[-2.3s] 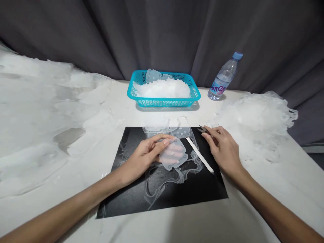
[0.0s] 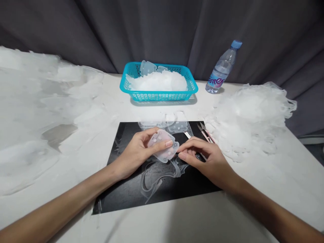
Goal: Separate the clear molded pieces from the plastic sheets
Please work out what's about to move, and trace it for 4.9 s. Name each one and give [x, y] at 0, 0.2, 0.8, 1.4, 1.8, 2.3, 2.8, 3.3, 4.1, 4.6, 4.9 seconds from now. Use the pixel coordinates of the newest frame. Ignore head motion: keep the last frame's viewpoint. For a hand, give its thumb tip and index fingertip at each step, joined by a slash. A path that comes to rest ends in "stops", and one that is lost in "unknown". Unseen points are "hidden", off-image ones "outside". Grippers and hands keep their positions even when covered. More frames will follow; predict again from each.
clear molded plastic piece: [163, 146] [164, 147] [165, 148] [165, 148] [166, 149] [167, 156] [171, 157] stops
small metal snips: [206, 132] [206, 132] [206, 132] [206, 132] [206, 132] [209, 128] [190, 147] [185, 150] [185, 150] [194, 144] [199, 131]
left hand: [173, 143]/[168, 144] [174, 143]/[170, 145] [175, 145]/[170, 146] [176, 146]/[170, 147] [177, 149]/[170, 149] [179, 156]/[167, 146] [176, 151]/[170, 148] stops
right hand: [179, 155]/[177, 155] [180, 153]/[178, 154] [180, 152]/[180, 156] [180, 154]/[180, 157] [195, 139]/[194, 142] [212, 128]/[210, 132] [185, 152]/[179, 151] [185, 151]/[174, 142] [184, 151]/[173, 142] [189, 144]/[183, 154] [197, 131]/[189, 131]

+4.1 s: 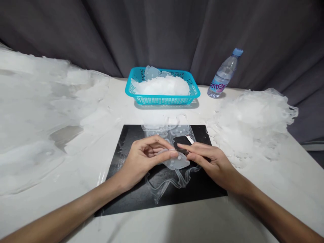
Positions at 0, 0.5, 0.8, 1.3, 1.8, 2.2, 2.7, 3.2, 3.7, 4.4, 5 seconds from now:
clear molded plastic piece: [175, 160] [174, 159] [173, 160] [159, 129] hidden hidden hidden hidden hidden hidden hidden
small metal snips: [188, 153] [197, 148] [201, 135] [205, 132] [205, 128] [208, 132] stops
white craft knife: [191, 140] [191, 140] [191, 140] [191, 140] [191, 140] [191, 140] [205, 148] [212, 137] [205, 152] [207, 155] [207, 158]
clear molded plastic sheet: [167, 169] [167, 169] [167, 169] [167, 169] [167, 169] [171, 160] [170, 160] [166, 163] stops
left hand: [179, 154]/[172, 153] [180, 154]/[173, 153] [179, 153]/[172, 153] [162, 115]/[158, 116] [164, 106]/[165, 106] [174, 154]/[179, 137] [163, 163]/[182, 148] [164, 177]/[182, 156] [169, 176]/[181, 153] [169, 174]/[182, 153] [167, 173]/[182, 152]
right hand: [187, 155]/[176, 145] [191, 147]/[186, 158] [199, 135]/[191, 135] [200, 131]/[200, 127] [199, 130]/[201, 126] [199, 133]/[204, 128] [209, 156]/[211, 159] [200, 157]/[206, 139] [188, 153]/[185, 151] [187, 156]/[185, 156] [187, 158]/[181, 156]

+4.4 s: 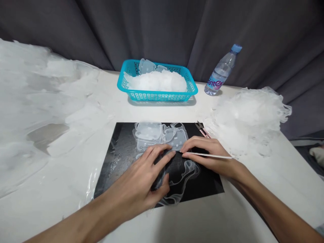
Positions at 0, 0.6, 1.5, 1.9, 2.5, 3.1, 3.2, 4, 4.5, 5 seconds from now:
clear molded plastic piece: [175, 139] [175, 139] [175, 139] [175, 139] [176, 141] [185, 131] [185, 130] [169, 145] [170, 152] [166, 155]
white craft knife: [208, 155] [208, 159] [211, 164] [206, 169] [202, 180] [230, 133] [234, 138] [193, 164] [193, 159] [204, 148]
clear molded plastic sheet: [165, 163] [165, 163] [165, 163] [165, 163] [162, 168] [165, 166] [164, 166] [162, 172] stops
left hand: [166, 174]/[180, 153] [164, 173]/[179, 151] [162, 173]/[178, 152] [162, 172]/[177, 152] [176, 149]/[176, 160] [169, 155]/[166, 166] [171, 153]/[160, 162] [176, 142]/[175, 139] [183, 151]/[182, 150] [175, 141]/[173, 151]
right hand: [185, 156]/[183, 155] [184, 157]/[178, 156] [188, 158]/[181, 158] [186, 156]/[176, 151] [180, 158]/[173, 148] [203, 122]/[195, 125] [201, 128]/[192, 128] [182, 149]/[181, 150] [186, 144]/[186, 150] [189, 138]/[186, 137]

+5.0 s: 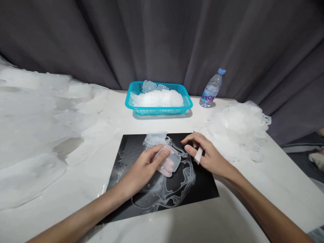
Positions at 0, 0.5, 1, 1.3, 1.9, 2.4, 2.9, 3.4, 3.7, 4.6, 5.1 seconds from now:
clear molded plastic piece: [167, 161] [166, 165] [166, 163] [167, 160] [165, 168] [166, 174] [168, 166] [169, 163] [170, 162] [165, 170] [165, 170]
white craft knife: [198, 155] [184, 144] [186, 142] [186, 151] [187, 156] [184, 157] [192, 178] [196, 181] [196, 183] [199, 178] [196, 179]
left hand: [175, 149]/[174, 158] [171, 157]/[167, 169] [167, 157]/[165, 166] [173, 156]/[170, 156] [176, 163]/[167, 162] [181, 174]/[168, 169] [175, 166]/[171, 165] [174, 167]/[173, 164] [174, 167]/[173, 165] [175, 168]/[174, 167] [175, 167]/[171, 166]
right hand: [186, 147]/[185, 146] [171, 152]/[172, 154] [179, 142]/[178, 147] [179, 154]/[176, 156] [182, 160]/[179, 161] [180, 153]/[180, 156] [178, 169]/[180, 166] [181, 167]/[183, 167] [181, 167]/[185, 168] [178, 171]/[177, 165] [177, 170]/[179, 167]

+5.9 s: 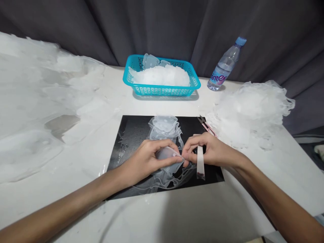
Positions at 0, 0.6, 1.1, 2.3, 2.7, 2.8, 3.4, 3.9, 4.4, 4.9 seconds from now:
clear molded plastic piece: [170, 159] [168, 155] [168, 157] [160, 146] [160, 146] [160, 146] [161, 146] [134, 95] hidden hidden
small metal snips: [207, 126] [207, 126] [206, 121] [180, 143] [180, 143] [180, 144] [187, 134] [196, 121] [198, 119] [198, 119]
white craft knife: [200, 162] [199, 148] [193, 152] stops
left hand: [182, 158]/[179, 158] [180, 156]/[182, 156] [177, 159]/[178, 157] [161, 151]/[169, 150] [161, 151]/[169, 151] [162, 151]/[170, 151] [161, 150]/[170, 150] [145, 82]/[137, 77] [153, 103]/[152, 101] [162, 156]/[168, 126]
right hand: [183, 158]/[184, 162] [196, 162]/[191, 141] [210, 121]/[209, 126] [184, 146]/[173, 142] [183, 146]/[173, 143] [183, 147]/[173, 144] [188, 135]/[179, 133] [192, 123]/[188, 116] [195, 119]/[193, 115] [198, 121]/[195, 113]

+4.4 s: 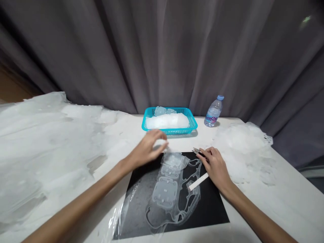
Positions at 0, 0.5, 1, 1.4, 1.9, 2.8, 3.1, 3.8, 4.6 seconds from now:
white craft knife: [199, 181] [199, 181] [198, 183] [194, 159] [207, 173] [186, 197] [184, 198] [189, 195] [191, 193]
clear molded plastic sheet: [173, 187] [175, 189] [177, 189] [179, 188] [180, 187] stops
left hand: [166, 144]/[165, 142] [173, 190]/[177, 161] [175, 190]/[170, 163] [174, 189]/[172, 174] [174, 192]/[176, 171] [176, 193]/[175, 172] [176, 193]/[175, 173] [177, 193]/[175, 172] [177, 192]/[176, 171]
right hand: [199, 154]/[198, 149] [202, 155]/[199, 147] [204, 182]/[209, 181] [205, 165]/[205, 163] [201, 165]/[191, 180] [177, 188]/[175, 191] [176, 189]/[172, 191] [179, 188]/[176, 189] [179, 188]/[174, 188]

